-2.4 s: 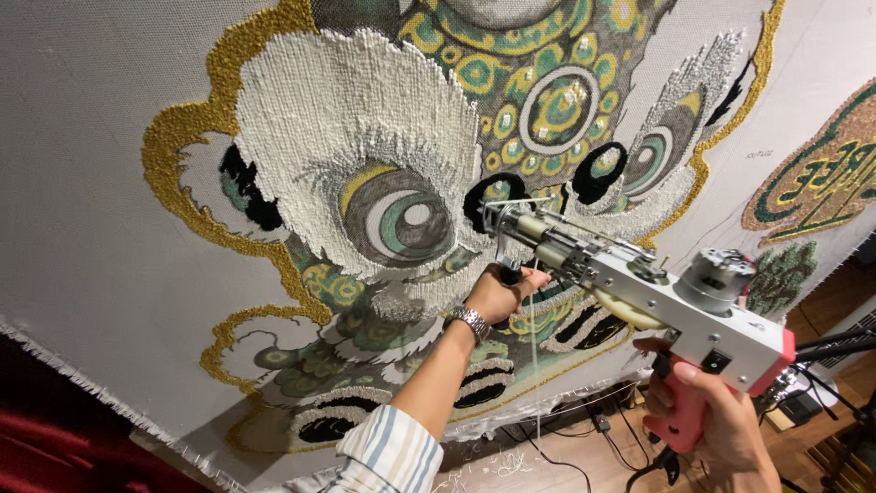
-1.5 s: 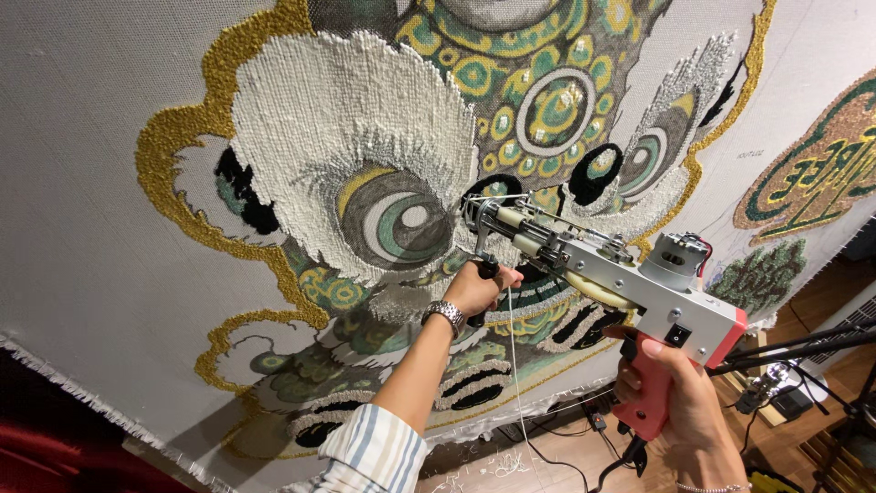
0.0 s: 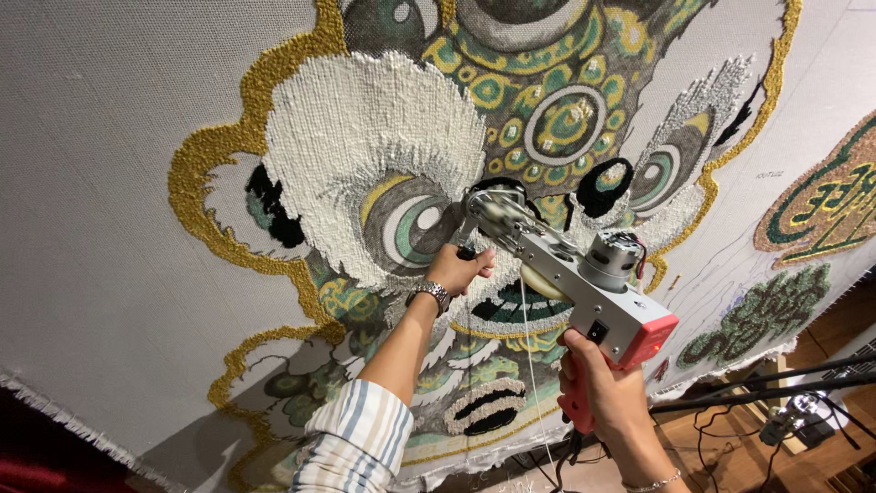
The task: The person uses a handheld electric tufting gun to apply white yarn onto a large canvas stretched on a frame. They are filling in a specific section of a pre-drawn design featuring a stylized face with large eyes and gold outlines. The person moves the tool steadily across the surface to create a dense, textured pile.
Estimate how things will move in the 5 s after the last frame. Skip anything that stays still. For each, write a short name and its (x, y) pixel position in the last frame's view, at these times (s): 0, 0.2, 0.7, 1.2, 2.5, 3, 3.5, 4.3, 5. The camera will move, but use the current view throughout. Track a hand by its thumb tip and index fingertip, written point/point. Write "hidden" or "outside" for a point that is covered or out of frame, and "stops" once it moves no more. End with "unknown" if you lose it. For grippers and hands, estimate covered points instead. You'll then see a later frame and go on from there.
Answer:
silver and red electric tufting gun: (575, 279) (574, 279) (581, 277) (591, 274) (644, 290) (637, 277) (642, 281) (656, 287) (609, 272)
left hand: (494, 250)/(487, 269) (493, 248)/(488, 267) (496, 244)/(491, 260) (504, 247)/(498, 259) (545, 282)/(545, 288) (538, 280)/(538, 285) (543, 283)/(541, 285) (553, 288)/(548, 287) (529, 268)/(522, 276)
right hand: (571, 333)/(567, 341) (570, 333)/(565, 342) (577, 332)/(572, 342) (588, 336)/(588, 341) (678, 356)/(633, 351) (667, 337)/(636, 335) (673, 340)/(645, 337) (690, 348)/(645, 346) (623, 332)/(616, 333)

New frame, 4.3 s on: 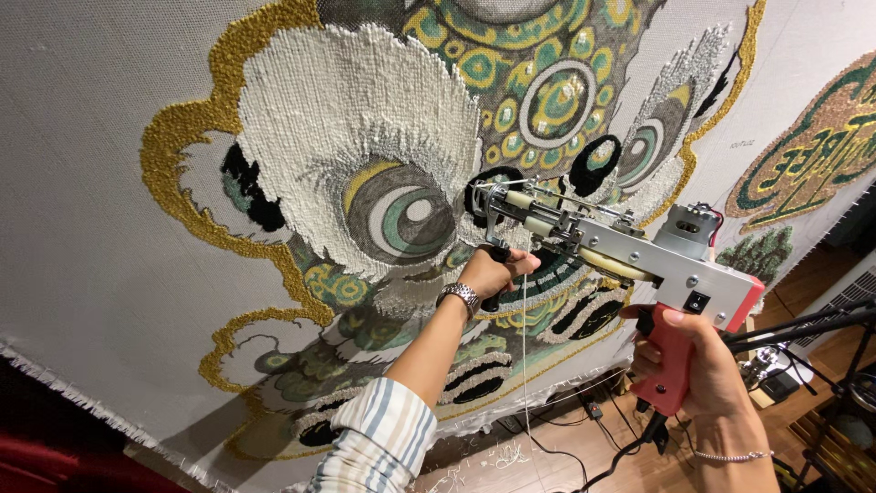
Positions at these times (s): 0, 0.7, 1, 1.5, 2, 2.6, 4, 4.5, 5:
silver and red electric tufting gun: (638, 257) (592, 245) (561, 251) (563, 253) (568, 244) (642, 246) (628, 245) (593, 243) (562, 251)
left hand: (538, 263)/(532, 262) (513, 245)/(506, 252) (480, 230)/(474, 242) (480, 221)/(471, 238) (484, 215)/(473, 232) (538, 238)/(539, 244) (522, 251)/(524, 257) (511, 243)/(506, 253) (480, 223)/(467, 243)
right hand: (671, 315)/(628, 315) (609, 304)/(602, 305) (562, 303)/(557, 313) (561, 302)/(558, 309) (566, 297)/(563, 306) (672, 309)/(645, 305) (657, 301)/(615, 304) (610, 300)/(596, 302) (562, 305)/(554, 314)

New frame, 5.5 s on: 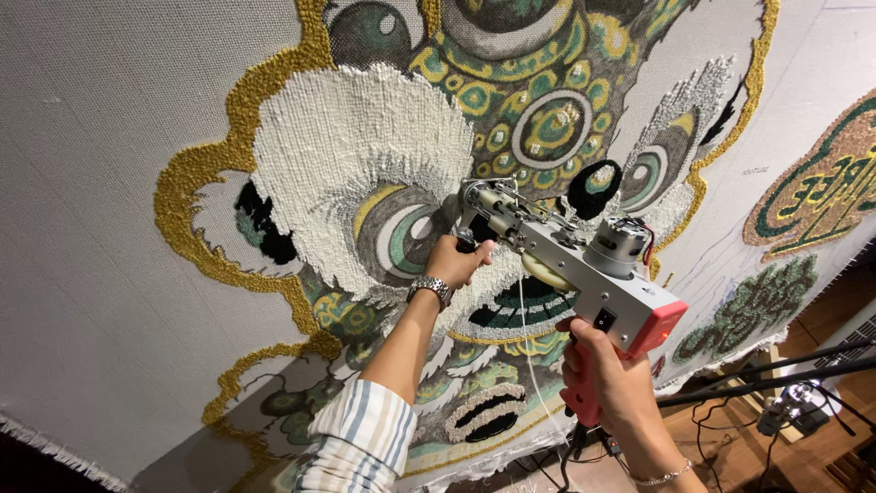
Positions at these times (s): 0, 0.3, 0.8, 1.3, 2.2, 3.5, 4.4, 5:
silver and red electric tufting gun: (576, 271) (582, 261) (589, 250) (597, 241) (610, 242) (659, 280) (628, 268) (578, 278)
left hand: (493, 241)/(474, 256) (494, 236)/(488, 257) (499, 228)/(492, 248) (504, 220)/(495, 239) (517, 216)/(507, 226) (551, 281)/(552, 285) (532, 279)/(529, 283) (499, 255)/(495, 266)
right hand: (579, 324)/(572, 328) (583, 315)/(583, 325) (593, 304)/(587, 317) (601, 298)/(601, 305) (613, 303)/(601, 303) (696, 343)/(650, 343) (656, 323)/(638, 321) (579, 329)/(573, 340)

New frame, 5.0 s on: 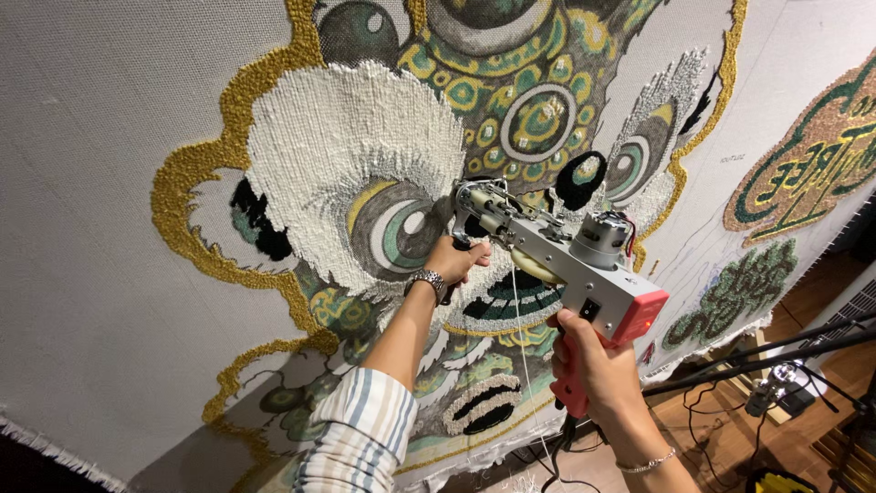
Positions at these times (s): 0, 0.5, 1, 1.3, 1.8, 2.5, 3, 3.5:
silver and red electric tufting gun: (564, 264) (569, 254) (579, 243) (581, 239) (585, 233) (613, 232) (692, 267) (652, 270)
left hand: (488, 246)/(485, 257) (490, 233)/(486, 244) (493, 224)/(492, 232) (494, 219)/(494, 226) (495, 215)/(491, 222) (523, 224)/(517, 221) (561, 250)/(564, 258) (539, 272)/(544, 278)
right hand: (564, 313)/(559, 324) (571, 305)/(567, 313) (579, 295)/(576, 306) (582, 292)/(580, 303) (585, 286)/(577, 300) (623, 292)/(611, 296) (734, 337)/(687, 326) (688, 329)/(644, 333)

